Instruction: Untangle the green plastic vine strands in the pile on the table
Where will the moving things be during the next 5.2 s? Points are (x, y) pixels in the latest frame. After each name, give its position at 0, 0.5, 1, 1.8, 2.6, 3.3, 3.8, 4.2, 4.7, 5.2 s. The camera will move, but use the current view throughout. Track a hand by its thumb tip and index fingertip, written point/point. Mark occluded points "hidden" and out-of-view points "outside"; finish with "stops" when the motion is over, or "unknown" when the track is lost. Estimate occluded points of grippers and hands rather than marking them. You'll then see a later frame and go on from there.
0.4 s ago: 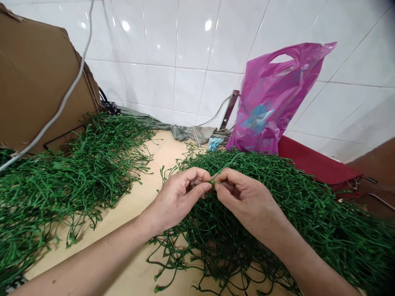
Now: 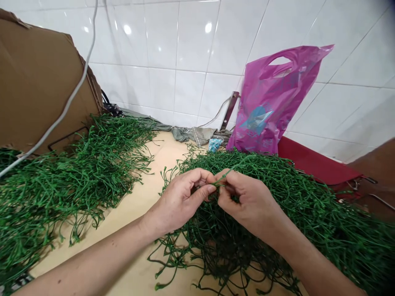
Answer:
green plastic vine strand: (218, 181) (218, 182) (206, 179) (210, 181) (218, 187) (212, 187) (211, 183) (188, 169) (196, 165) (199, 170)
left hand: (215, 186)/(212, 190) (213, 188)/(209, 189) (207, 183)/(197, 201) (206, 186)/(202, 201) (212, 198)/(205, 204) (215, 194)/(190, 201) (211, 194)/(193, 203) (196, 174)/(188, 194) (202, 173)/(197, 190) (204, 177)/(196, 188)
right hand: (222, 191)/(223, 198) (221, 187)/(218, 198) (223, 193)/(228, 206) (216, 186)/(210, 188) (221, 197)/(214, 197) (214, 191)/(227, 208) (208, 186)/(223, 205) (226, 179)/(239, 210) (225, 179)/(220, 169) (210, 185)/(208, 194)

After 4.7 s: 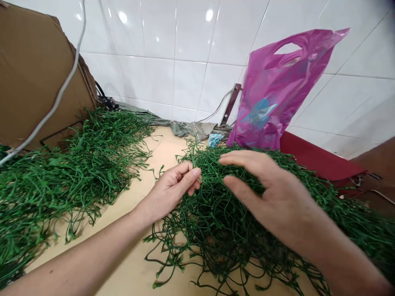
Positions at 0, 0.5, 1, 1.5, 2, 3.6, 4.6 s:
green plastic vine strand: (195, 161) (198, 166) (205, 173) (222, 179) (196, 165) (177, 165) (218, 94)
left hand: (201, 169)/(196, 188) (203, 173)/(195, 185) (207, 180)/(204, 182) (225, 194)/(209, 198) (204, 170)/(194, 178) (179, 148)/(182, 154) (228, 72)/(214, 86)
right hand: (225, 176)/(220, 165) (209, 182)/(207, 191) (212, 183)/(208, 185) (242, 163)/(237, 167) (207, 180)/(201, 175) (227, 194)/(227, 192) (233, 106)/(229, 117)

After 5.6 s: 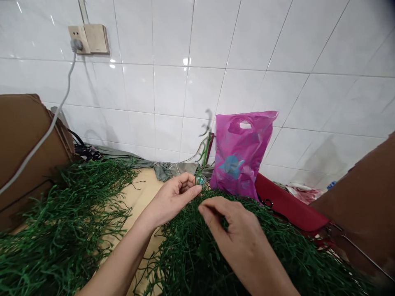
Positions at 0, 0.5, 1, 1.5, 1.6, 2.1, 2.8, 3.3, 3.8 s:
green plastic vine strand: (202, 160) (213, 190) (226, 195) (235, 190) (237, 190) (222, 198) (216, 194) (216, 199) (217, 200)
left hand: (204, 185)/(196, 190) (206, 184)/(196, 201) (211, 195)/(204, 205) (203, 186)/(195, 200) (205, 192)/(199, 202) (203, 196)/(199, 203) (202, 195)/(193, 200) (204, 198)/(199, 206) (203, 199)/(197, 205)
right hand: (204, 206)/(202, 217) (209, 194)/(207, 197) (214, 195)/(206, 196) (213, 191)/(206, 200) (210, 191)/(206, 196) (208, 201)/(207, 204) (205, 206)/(198, 195) (201, 206)/(204, 201) (200, 198)/(207, 204)

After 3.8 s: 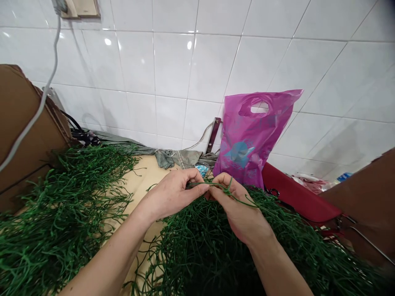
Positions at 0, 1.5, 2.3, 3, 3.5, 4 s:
green plastic vine strand: (224, 188) (226, 185) (246, 177) (228, 187) (233, 177) (178, 151)
left hand: (208, 187)/(202, 194) (211, 187)/(204, 194) (208, 179)/(201, 189) (213, 189)/(204, 199) (218, 184)/(208, 202) (193, 154)/(186, 176)
right hand: (205, 186)/(212, 193) (211, 190)/(210, 193) (246, 185)/(246, 191) (206, 189)/(207, 195) (216, 195)/(216, 218) (209, 221)/(221, 247)

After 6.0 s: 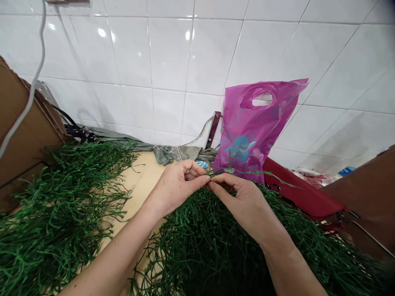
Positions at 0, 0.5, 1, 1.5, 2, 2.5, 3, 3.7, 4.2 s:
green plastic vine strand: (231, 172) (233, 173) (235, 165) (235, 166) (209, 155) (241, 175) (196, 150) (187, 139) (233, 161)
left hand: (211, 178)/(204, 178) (211, 180)/(206, 181) (221, 179)/(219, 169) (219, 179)/(216, 172) (225, 176)/(219, 180) (217, 177)/(209, 175) (212, 169)/(203, 171) (196, 153)/(192, 159) (215, 167)/(213, 162)
right hand: (209, 183)/(204, 188) (211, 182)/(209, 179) (218, 186)/(219, 187) (220, 185)/(216, 179) (220, 185)/(218, 184) (223, 180)/(216, 179) (210, 181)/(205, 191) (227, 218)/(218, 209) (211, 176)/(211, 184)

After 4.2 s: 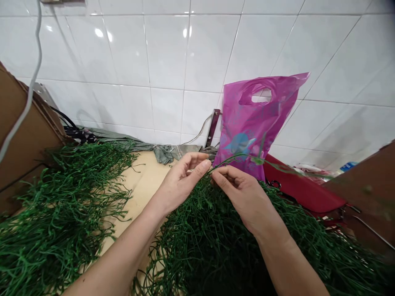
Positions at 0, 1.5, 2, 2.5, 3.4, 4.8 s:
green plastic vine strand: (231, 159) (190, 148) (192, 143) (197, 147) (226, 177) (224, 172)
left hand: (213, 165)/(212, 160) (187, 156)/(180, 158) (186, 153)/(177, 154) (190, 156)/(186, 156) (203, 174)/(208, 179) (208, 184)/(202, 194)
right hand: (210, 174)/(210, 182) (190, 256)/(184, 255) unknown

